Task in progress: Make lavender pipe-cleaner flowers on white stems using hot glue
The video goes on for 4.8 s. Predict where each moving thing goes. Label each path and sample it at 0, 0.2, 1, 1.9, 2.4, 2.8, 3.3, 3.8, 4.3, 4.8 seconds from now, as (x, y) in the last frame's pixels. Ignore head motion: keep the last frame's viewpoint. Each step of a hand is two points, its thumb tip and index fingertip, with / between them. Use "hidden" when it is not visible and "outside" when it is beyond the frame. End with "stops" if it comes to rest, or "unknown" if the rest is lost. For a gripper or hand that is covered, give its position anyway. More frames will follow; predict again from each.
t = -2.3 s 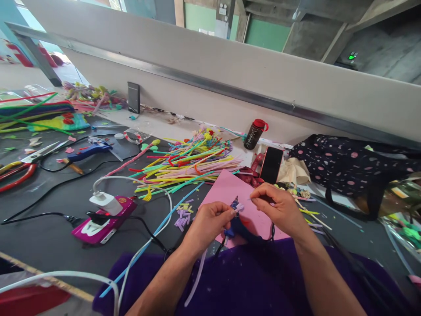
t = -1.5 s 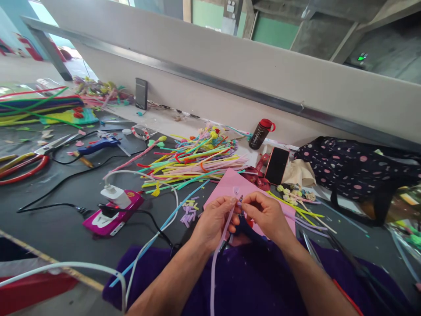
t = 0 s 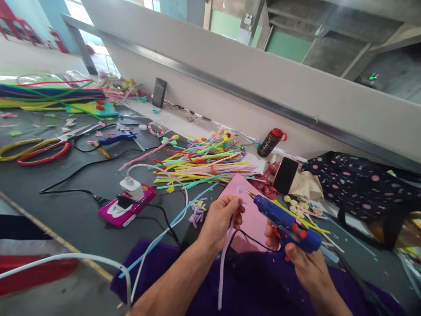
pale pipe-cleaner stem with lavender flower: (226, 246) (225, 246) (226, 244) (226, 244) (224, 241) (221, 247) (236, 256) (227, 259) (225, 263) (224, 263)
blue hot glue gun: (287, 226) (282, 225) (277, 223) (279, 224) (290, 232) (250, 217) (250, 210) stops
left hand: (242, 197)/(241, 206) (242, 199)/(242, 206) (245, 200)/(244, 207) (243, 199)/(243, 207) (238, 196)/(238, 204) (240, 197)/(240, 208) (261, 217)/(257, 228) (264, 231)/(261, 239) (263, 237)/(262, 245) (263, 237)/(263, 245)
right hand: (286, 242)/(268, 239) (280, 244)/(269, 239) (275, 240)/(264, 233) (276, 243)/(269, 233) (280, 244)/(275, 232) (256, 226)/(255, 209) (266, 230)/(265, 230) (284, 226)/(281, 228) (278, 228)/(274, 232) (276, 230)/(271, 231)

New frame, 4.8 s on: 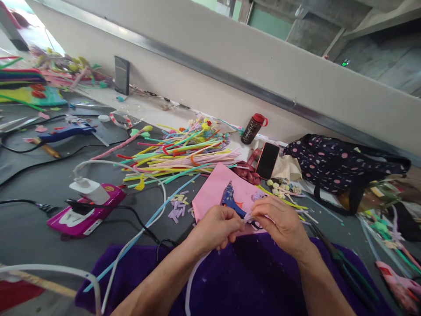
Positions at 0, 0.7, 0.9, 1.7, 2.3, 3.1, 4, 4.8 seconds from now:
pale pipe-cleaner stem with lavender flower: (204, 257) (203, 257) (204, 257) (219, 246) (220, 245) (219, 246) (207, 256) (233, 248)
left hand: (244, 225)/(244, 232) (244, 224)/(244, 232) (244, 224)/(244, 232) (247, 218)/(241, 221) (248, 218)/(242, 221) (248, 214)/(243, 223) (246, 224)/(245, 234) (243, 207)/(249, 215)
right hand: (256, 216)/(251, 218) (255, 215)/(250, 217) (255, 215)/(249, 217) (266, 212)/(260, 208) (257, 219)/(261, 221) (259, 219)/(259, 215) (264, 221)/(251, 216) (238, 222)/(237, 235)

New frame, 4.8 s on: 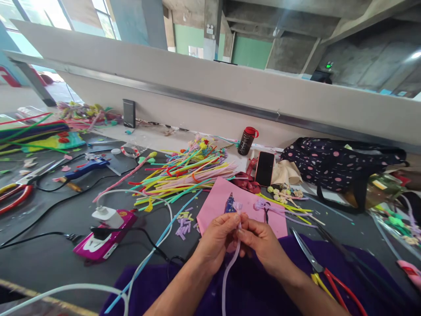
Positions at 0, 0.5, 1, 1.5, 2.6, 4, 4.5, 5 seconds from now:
pale pipe-cleaner stem with lavender flower: (235, 255) (237, 258) (217, 275) outside (182, 313) (204, 270) (202, 271) (187, 272)
left hand: (240, 216)/(247, 223) (231, 209)/(232, 214) (232, 214)/(231, 223) (229, 247)/(238, 247) (222, 241)/(233, 243) (224, 216)/(222, 222) (224, 219)/(222, 224) (211, 207)/(211, 216)
right hand: (237, 231)/(238, 243) (231, 238)/(233, 252) (240, 250)/(243, 263) (207, 230)/(202, 233) (186, 232)/(185, 235) (214, 221)/(213, 235) unknown

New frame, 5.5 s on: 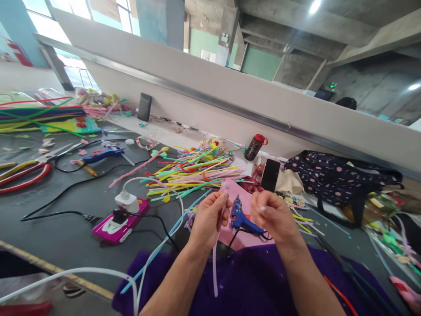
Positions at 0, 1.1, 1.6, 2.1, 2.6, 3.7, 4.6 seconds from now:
pale pipe-cleaner stem with lavender flower: (216, 241) (219, 250) (220, 250) (221, 250) (219, 251) (219, 251) (215, 251)
blue hot glue gun: (241, 219) (241, 219) (241, 219) (241, 219) (241, 219) (241, 218) (273, 212)
small lavender pipe-cleaner petal: (263, 209) (241, 204) (243, 205) (240, 202) (243, 205) hidden hidden
left hand: (228, 194)/(228, 202) (241, 202)/(240, 212) (241, 202)/(240, 212) (239, 200)/(238, 212) (242, 203)/(240, 212) (233, 198)/(233, 209) (229, 196)/(230, 204)
right hand: (261, 209)/(261, 210) (244, 206)/(243, 208) (245, 204)/(243, 209) (243, 202)/(241, 204) (245, 207)/(245, 211) (247, 226)/(244, 219) (279, 224)/(258, 219)

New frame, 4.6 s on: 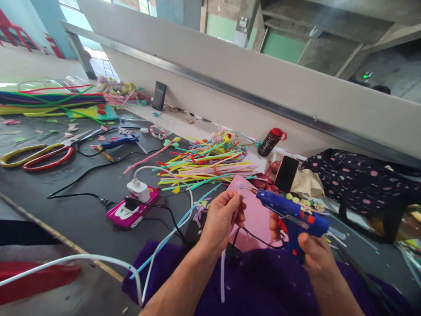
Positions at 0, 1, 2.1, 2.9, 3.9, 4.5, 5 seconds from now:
blue hot glue gun: (292, 217) (280, 216) (279, 214) (277, 214) (277, 215) (281, 215) (281, 214)
right hand: (301, 234)/(274, 223) (283, 234)/(266, 232) (279, 231)/(263, 219) (278, 232)/(262, 225) (279, 232)/(263, 226) stops

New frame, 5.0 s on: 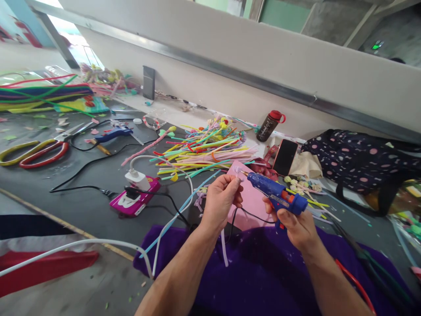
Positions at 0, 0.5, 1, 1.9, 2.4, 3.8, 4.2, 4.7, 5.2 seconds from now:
pale pipe-cleaner stem with lavender flower: (222, 231) (222, 231) (225, 223) (232, 237) (230, 242) (216, 244) stops
blue hot glue gun: (277, 194) (274, 195) (262, 192) (249, 192) stops
left hand: (241, 178)/(239, 184) (241, 178)/(239, 184) (232, 175)/(229, 181) (261, 197)/(258, 207) (261, 198)/(259, 207) (269, 210)/(261, 216) stops
right hand: (277, 211)/(263, 207) (274, 211)/(261, 207) (260, 204)/(263, 195) (267, 204)/(265, 205) (267, 202)/(265, 204) (279, 203)/(276, 204) (278, 204)/(273, 205) stops

